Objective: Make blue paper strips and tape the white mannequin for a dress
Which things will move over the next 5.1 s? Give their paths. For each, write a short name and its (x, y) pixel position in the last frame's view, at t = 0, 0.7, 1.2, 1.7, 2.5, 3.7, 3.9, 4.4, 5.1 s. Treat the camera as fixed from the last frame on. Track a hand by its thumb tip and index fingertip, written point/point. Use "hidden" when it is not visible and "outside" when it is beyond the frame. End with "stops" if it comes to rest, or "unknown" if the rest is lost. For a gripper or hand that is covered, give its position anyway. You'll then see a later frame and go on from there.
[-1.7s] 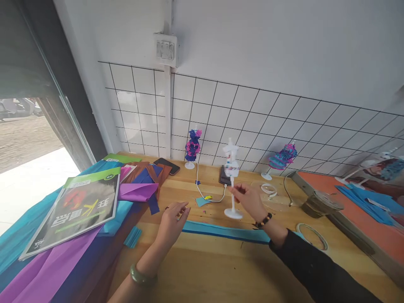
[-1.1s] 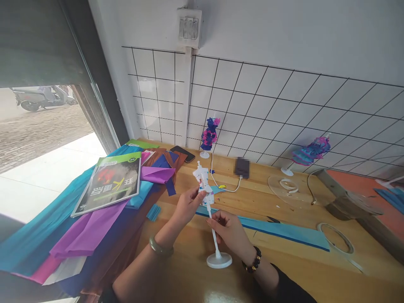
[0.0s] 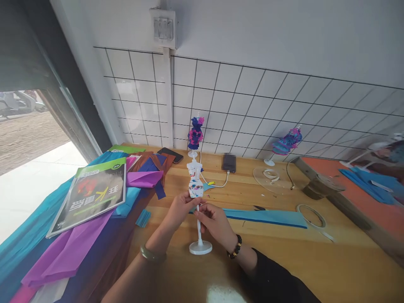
small white mannequin on a stand: (196, 187) (197, 180) (198, 181) (199, 183) (190, 186) (188, 185) (186, 185) (176, 182) (183, 183)
large thin roll of white tape: (311, 216) (311, 216) (311, 212) (336, 216) (221, 190) (231, 212) (223, 215) (218, 215) (227, 203)
left hand: (200, 198)/(201, 197) (199, 194)/(198, 186) (201, 197)/(201, 196) (202, 198)/(201, 199) (203, 200)/(201, 204) (192, 195)/(201, 200) (191, 195)/(199, 203) (193, 194)/(192, 197) (197, 200)/(196, 198)
right hand: (194, 210)/(197, 215) (277, 209)/(272, 203) (317, 225)/(311, 224) (336, 216)/(330, 219) (214, 194)/(215, 191) (214, 211)/(207, 212) (210, 215)/(200, 215) (207, 216)/(198, 213) (209, 206)/(206, 199)

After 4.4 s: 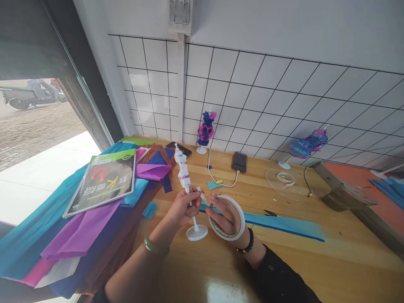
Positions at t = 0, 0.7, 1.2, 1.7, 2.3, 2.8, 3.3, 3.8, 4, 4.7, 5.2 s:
small white mannequin on a stand: (184, 178) (191, 180) (192, 180) (196, 179) (211, 187) stops
large thin roll of white tape: (227, 217) (238, 206) (240, 199) (245, 196) (242, 197) stops
left hand: (201, 192)/(200, 195) (205, 199)/(204, 196) (207, 195)/(206, 194) (193, 183)/(209, 197) (207, 193)/(207, 201) (201, 190)/(207, 204) (209, 195)/(206, 204) (207, 193)/(206, 206) (201, 189)/(205, 205) (203, 189)/(206, 205) (209, 194)/(205, 205)
right hand: (214, 216)/(205, 212) (217, 206)/(214, 198) (219, 202)/(215, 201) (221, 202)/(219, 203) (218, 204)/(217, 206) (218, 201)/(219, 203) stops

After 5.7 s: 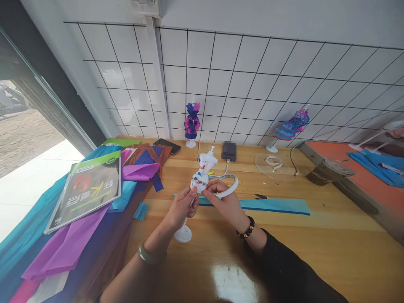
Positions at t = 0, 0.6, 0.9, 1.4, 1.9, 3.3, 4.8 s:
large thin roll of white tape: (225, 185) (224, 185) (223, 185) (221, 186) (209, 184) (230, 202) (227, 195)
left hand: (196, 187)/(194, 203) (196, 187)/(193, 205) (195, 186)/(193, 204) (194, 188)/(193, 203) (193, 187)/(194, 203) (191, 183)/(196, 184) (190, 186)/(193, 196)

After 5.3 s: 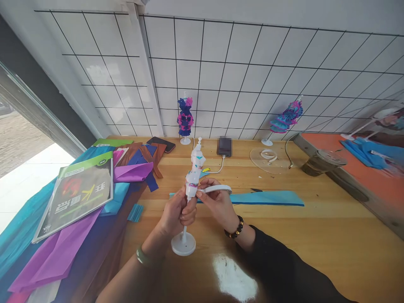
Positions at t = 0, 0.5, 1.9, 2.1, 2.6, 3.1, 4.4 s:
small white mannequin on a stand: (193, 182) (191, 182) (196, 181) (201, 181) (200, 182) (200, 182) (197, 177)
left hand: (186, 187)/(193, 198) (187, 189)/(193, 201) (190, 187)/(191, 186) (192, 190)/(189, 183) (188, 187)/(190, 183) (189, 188)/(187, 179) (191, 191)/(183, 184)
right hand: (198, 193)/(203, 186) (198, 193)/(200, 182) (202, 189)/(203, 185) (204, 188)/(202, 185) (204, 189)/(202, 186) (203, 189)/(200, 185) (201, 185)/(204, 182)

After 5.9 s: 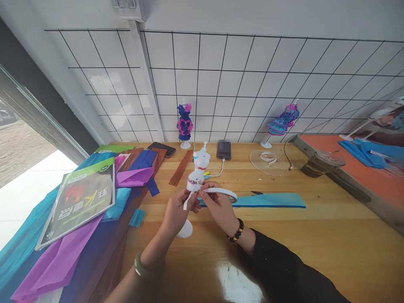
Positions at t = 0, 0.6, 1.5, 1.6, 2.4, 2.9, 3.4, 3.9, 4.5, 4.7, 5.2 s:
small white mannequin on a stand: (195, 180) (186, 175) (185, 176) (185, 176) (185, 176) (187, 177) (190, 180) (190, 183) (188, 189) (189, 189) (193, 192)
large thin roll of white tape: (222, 194) (218, 197) (232, 197) (232, 195) (231, 193) (228, 190) (229, 190) (231, 199) (229, 202) (226, 194) (226, 189)
left hand: (199, 195)/(199, 199) (187, 187)/(185, 197) (185, 187)/(183, 200) (185, 187)/(182, 200) (182, 186)/(180, 200) (183, 186)/(187, 195) (185, 188)/(191, 199) (185, 190)/(191, 203) (189, 199)/(187, 213) (189, 199)/(188, 213) (192, 199)/(194, 216)
right hand: (202, 191)/(203, 190) (201, 193)/(208, 171) (205, 194)/(211, 197) (205, 193)/(212, 196) (206, 191)/(212, 197) (205, 191)/(210, 193) (205, 191)/(209, 193) (205, 195)/(209, 199) (201, 201)/(205, 205) (199, 201)/(205, 197) (200, 204)/(201, 199)

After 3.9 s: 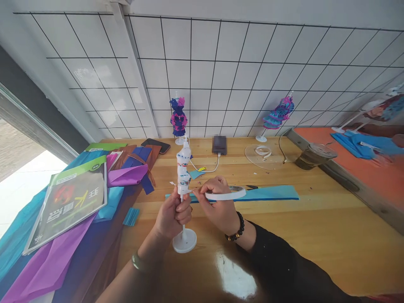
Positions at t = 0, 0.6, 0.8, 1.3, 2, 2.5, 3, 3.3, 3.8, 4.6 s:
small white mannequin on a stand: (183, 179) (182, 186) (183, 186) (187, 189) (195, 181) (198, 177) (197, 178) (195, 180) (195, 179) (183, 173)
large thin roll of white tape: (225, 194) (223, 197) (220, 190) (219, 185) (221, 180) (222, 179) (222, 180) (222, 184) stops
left hand: (179, 187)/(185, 200) (183, 196)/(180, 210) (183, 196)/(182, 211) (185, 196)/(187, 213) (178, 185)/(179, 189) (192, 210)/(194, 203) (196, 196)/(192, 178) (194, 196)/(192, 183) (192, 195)/(191, 188) (186, 189)/(182, 186)
right hand: (199, 192)/(202, 196) (194, 198)/(199, 201) (193, 198)/(198, 194) (193, 201)/(195, 196) (195, 192)/(194, 187) (198, 184)/(199, 183) (197, 186)/(196, 183) (197, 190)/(196, 188) (196, 190)/(196, 187) (199, 188)/(196, 189)

